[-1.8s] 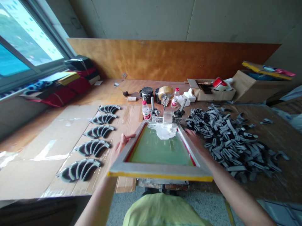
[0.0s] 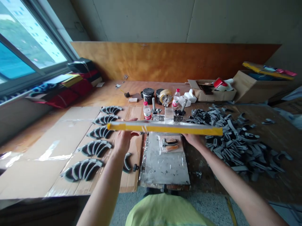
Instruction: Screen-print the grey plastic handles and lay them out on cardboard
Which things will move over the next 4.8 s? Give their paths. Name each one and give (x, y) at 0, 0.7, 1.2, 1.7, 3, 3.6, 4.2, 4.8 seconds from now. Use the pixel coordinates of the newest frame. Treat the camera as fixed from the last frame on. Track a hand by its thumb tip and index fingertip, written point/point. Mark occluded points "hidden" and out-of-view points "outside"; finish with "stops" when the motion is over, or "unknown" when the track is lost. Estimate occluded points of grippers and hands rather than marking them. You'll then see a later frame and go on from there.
screen-printing frame with green mesh and yellow edge: (164, 128) (161, 114) (161, 114) (161, 114) (162, 147) (162, 156) (162, 156) (164, 131)
small squeegee: (169, 114) (169, 114) (169, 114) (169, 114) (169, 114) (168, 136) (169, 145) (169, 115)
grey plastic handle: (170, 142) (116, 166) hidden hidden hidden (116, 168) stops
grey plastic handle: hidden hidden hidden (201, 144) hidden hidden hidden (171, 143)
left hand: (127, 121)/(136, 124) (122, 166)/(125, 172) unknown
right hand: (181, 132)/(181, 130) (195, 143)/(192, 143) (215, 142)/(210, 139) (200, 147)/(199, 143) (178, 138)/(176, 137) (170, 138)/(168, 139) (172, 145)/(167, 146) (184, 123)/(184, 121)

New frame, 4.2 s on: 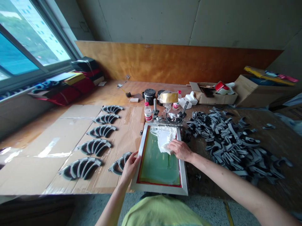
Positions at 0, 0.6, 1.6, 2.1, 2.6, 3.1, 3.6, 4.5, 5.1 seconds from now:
screen-printing frame with green mesh and yellow edge: (161, 158) (164, 132) (165, 116) (165, 116) (163, 152) (161, 158) (161, 158) (166, 128) (172, 116)
small squeegee: (169, 146) (170, 117) (170, 117) (170, 117) (170, 117) (167, 131) (167, 139) (169, 115) (169, 115)
grey plastic handle: hidden (170, 144) hidden hidden hidden (110, 173) stops
grey plastic handle: hidden hidden hidden (169, 145) hidden hidden hidden (170, 144) (135, 165)
left hand: (140, 155)/(139, 152) (131, 124)/(137, 127) unknown
right hand: (171, 146)/(167, 147) (185, 125)/(185, 123) (194, 145)/(189, 144) (171, 147)/(169, 147) (183, 137)/(181, 137) (170, 134)/(168, 135) (172, 141)/(168, 143) unknown

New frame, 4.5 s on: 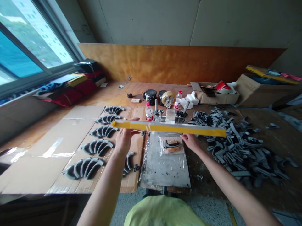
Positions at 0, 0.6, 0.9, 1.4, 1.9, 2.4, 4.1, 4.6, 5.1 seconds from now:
screen-printing frame with green mesh and yellow edge: (168, 127) (174, 116) (174, 116) (174, 116) (174, 116) (174, 116) (174, 116) (169, 117) (173, 150)
grey plastic handle: (172, 144) (137, 164) (105, 185) hidden hidden hidden hidden hidden hidden
nested bunch of grey plastic handles: hidden hidden hidden hidden (119, 168) (119, 168) (130, 109) stops
grey plastic handle: hidden hidden hidden (211, 146) (210, 145) (197, 141) hidden (170, 147) hidden
left hand: (127, 120)/(138, 123) (136, 163)/(140, 166) (107, 183)/(115, 184) unknown

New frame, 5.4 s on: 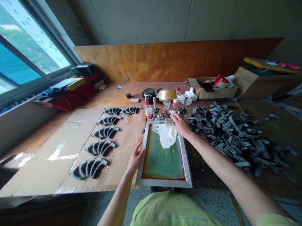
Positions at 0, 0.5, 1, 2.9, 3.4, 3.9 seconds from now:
screen-printing frame with green mesh and yellow edge: (164, 154) (164, 154) (164, 154) (160, 113) (162, 117) (164, 155)
small squeegee: (169, 122) (170, 130) (170, 137) hidden (169, 109) (167, 123)
grey plastic handle: hidden hidden hidden (196, 140) (172, 142) hidden
right hand: (173, 125)/(170, 117) (173, 133)/(171, 132) (174, 139)/(170, 141) (197, 142)/(196, 139) (171, 143)/(169, 142) (170, 126)/(168, 120)

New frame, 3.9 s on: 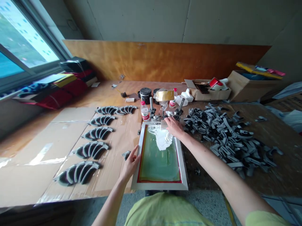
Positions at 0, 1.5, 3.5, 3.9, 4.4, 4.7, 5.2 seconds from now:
screen-printing frame with green mesh and yellow edge: (160, 156) (164, 119) (161, 147) (160, 156) (160, 156) (160, 156) (161, 138)
small squeegee: (165, 124) (166, 114) (166, 114) (166, 127) (169, 137) (170, 142) (166, 115)
left hand: (140, 154)/(138, 147) (126, 118)/(134, 123) (125, 137)/(133, 139) (139, 156)/(138, 151) (139, 156)/(138, 152) (139, 156)/(138, 152) (125, 130)/(133, 130)
right hand: (167, 127)/(164, 121) (177, 137)/(177, 135) (181, 128)/(178, 126) (167, 129)/(166, 128) (173, 140)/(169, 143) (170, 142)/(166, 142) (181, 118)/(181, 115)

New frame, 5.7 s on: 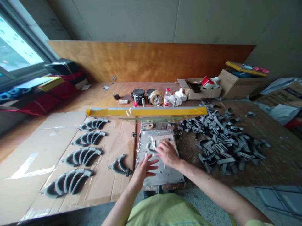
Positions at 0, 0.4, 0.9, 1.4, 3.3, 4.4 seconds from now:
screen-printing frame with green mesh and yellow edge: (150, 114) (150, 114) (150, 114) (153, 146) (158, 124) (160, 112)
grey plastic handle: (152, 149) (105, 180) (110, 176) stops
grey plastic handle: hidden hidden (168, 140) hidden (163, 143) (104, 182)
left hand: (147, 151)/(152, 156) (107, 177)/(111, 185) (117, 142)/(120, 145) (115, 139)/(124, 140) (115, 124)/(125, 123) (108, 178)/(112, 187)
right hand: (156, 155)/(157, 153) (196, 137)/(193, 139) (171, 142)/(168, 139) (172, 135)/(171, 135) (174, 127)/(175, 127) (193, 139)/(191, 138)

